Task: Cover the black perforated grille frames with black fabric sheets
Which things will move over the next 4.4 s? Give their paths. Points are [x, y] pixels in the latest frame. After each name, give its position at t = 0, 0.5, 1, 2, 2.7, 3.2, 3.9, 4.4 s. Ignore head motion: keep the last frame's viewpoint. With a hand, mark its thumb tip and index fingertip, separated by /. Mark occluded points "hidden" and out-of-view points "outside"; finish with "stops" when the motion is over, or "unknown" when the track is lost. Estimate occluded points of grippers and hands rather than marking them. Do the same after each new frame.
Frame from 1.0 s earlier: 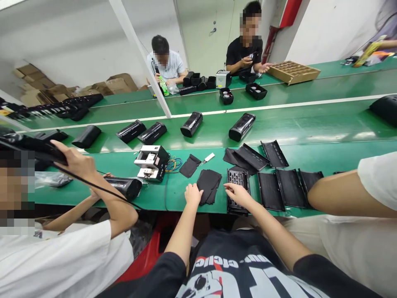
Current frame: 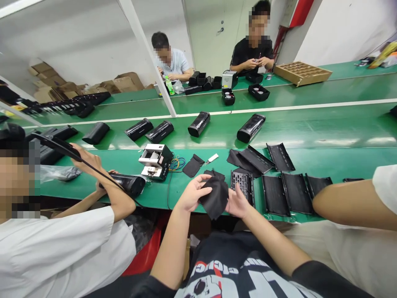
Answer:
black fabric sheet: [215, 197] [227, 205] [228, 202] [216, 192] [247, 175] [258, 171] [238, 185] [231, 188]
bunch of black fabric sheets: [215, 198] [227, 207] [227, 204] [215, 193] [215, 185] [206, 188] [208, 184] [208, 184]
left hand: [213, 190]/[211, 179] [194, 199]/[181, 170] [180, 187]/[173, 165] [216, 193]/[221, 190] [206, 189]/[208, 184] [197, 187]/[197, 184] [227, 191]/[224, 188] [221, 191]/[218, 184]
right hand: [234, 183]/[216, 188] [268, 198]/[255, 184] [267, 199]/[257, 183] [225, 197]/[221, 197] [264, 166]/[262, 169] [266, 171]/[261, 169] [247, 178]/[240, 177] [246, 183]/[238, 180]

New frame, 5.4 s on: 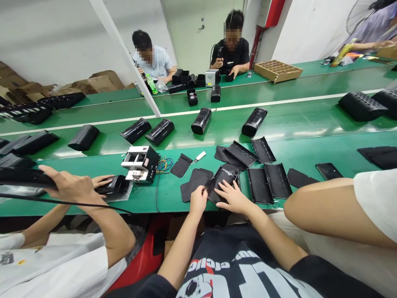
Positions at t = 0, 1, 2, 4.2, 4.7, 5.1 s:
black perforated grille frame: [223, 183] [218, 191] [216, 188] [292, 161] stops
black fabric sheet: [222, 184] [218, 192] [216, 190] [292, 162] stops
black fabric sheet: hidden hidden hidden [195, 189] [198, 189] [210, 180]
left hand: [207, 191]/[209, 192] [198, 194]/[193, 181] [196, 191]/[190, 179] [188, 190]/[184, 187] [201, 189]/[200, 190] [196, 188]/[194, 190]
right hand: [218, 205]/[214, 191] [230, 182]/[229, 178] [236, 179]/[232, 179] [255, 169]/[257, 163] [203, 192]/[204, 194] [223, 173]/[223, 176]

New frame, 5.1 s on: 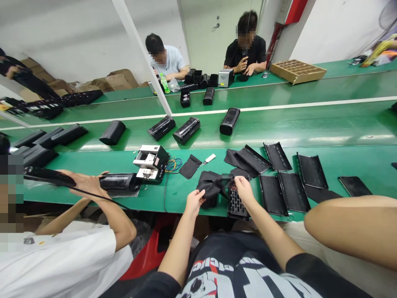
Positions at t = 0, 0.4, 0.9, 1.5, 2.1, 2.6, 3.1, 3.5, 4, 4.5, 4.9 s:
black perforated grille frame: [239, 201] [239, 201] [239, 201] [239, 201] [240, 195] [223, 191] [221, 191] [228, 191] [226, 191] stops
black fabric sheet: [220, 184] [253, 177] [231, 191] [231, 198] [260, 179] [251, 178] [229, 186] [227, 192] [226, 192] [225, 190] [224, 194]
left hand: [205, 191]/[203, 193] [194, 192]/[193, 193] [213, 184]/[219, 184] [227, 201]/[227, 189] [232, 209]/[228, 209] [212, 188]/[208, 192] [210, 187]/[207, 191] [208, 188]/[204, 191] [207, 192]/[202, 181] [206, 189]/[197, 180] [209, 191]/[205, 188]
right hand: [234, 178]/[234, 181] [269, 170]/[268, 172] [248, 176]/[245, 176] [253, 174]/[237, 178] [266, 180]/[265, 176] [265, 177]/[263, 174] [232, 198]/[224, 190] [245, 185]/[247, 169] [243, 187]/[248, 192] [246, 187]/[241, 185] [244, 188]/[240, 187]

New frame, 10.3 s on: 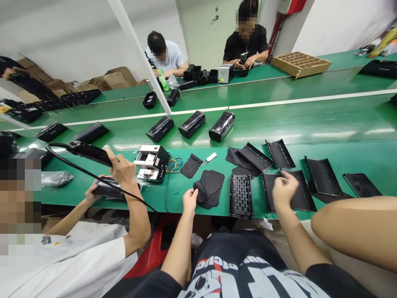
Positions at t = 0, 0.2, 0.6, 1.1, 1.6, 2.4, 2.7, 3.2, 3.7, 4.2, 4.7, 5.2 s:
black fabric sheet: [202, 191] [211, 194] [218, 197] [246, 178] [248, 171] [231, 193] [231, 195] [235, 192] [253, 171] [247, 176] [232, 193] [234, 193]
bunch of black fabric sheets: [207, 189] [211, 190] [214, 191] [210, 186] [211, 189] stops
left hand: [198, 189]/[198, 191] [209, 191]/[208, 191] [217, 192]/[214, 194] [198, 184]/[196, 188] [203, 189]/[196, 180] [228, 205]/[222, 182] [225, 205]/[219, 181] [218, 197]/[214, 180] [233, 206]/[227, 203] [223, 197]/[224, 193] [219, 200]/[218, 194] [229, 204]/[222, 201]

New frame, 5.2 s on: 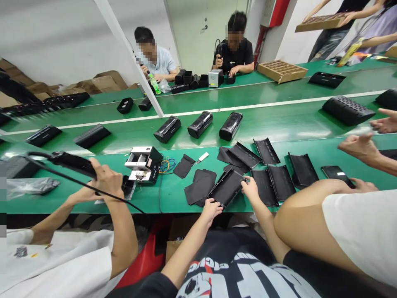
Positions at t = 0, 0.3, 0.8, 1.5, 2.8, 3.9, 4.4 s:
black perforated grille frame: [226, 189] [224, 186] [212, 184] [215, 183] [219, 175] [297, 144] [304, 155]
black fabric sheet: [226, 190] [224, 189] [213, 187] [214, 186] [218, 177] [296, 145] [304, 156]
bunch of black fabric sheets: [199, 187] [199, 187] [199, 187] [199, 187] [199, 187] [199, 187] [200, 172]
left hand: [221, 200]/[214, 199] [211, 195]/[206, 190] [198, 186]/[197, 182] [197, 187]/[196, 179] [202, 183]/[200, 170] [194, 179]/[191, 174] [191, 192]/[187, 188]
right hand: [242, 184]/[243, 178] [239, 186]/[242, 180] [232, 186]/[235, 184] [233, 184]/[235, 185] [241, 173]/[241, 176] [297, 158]/[299, 160] [307, 162]/[306, 161]

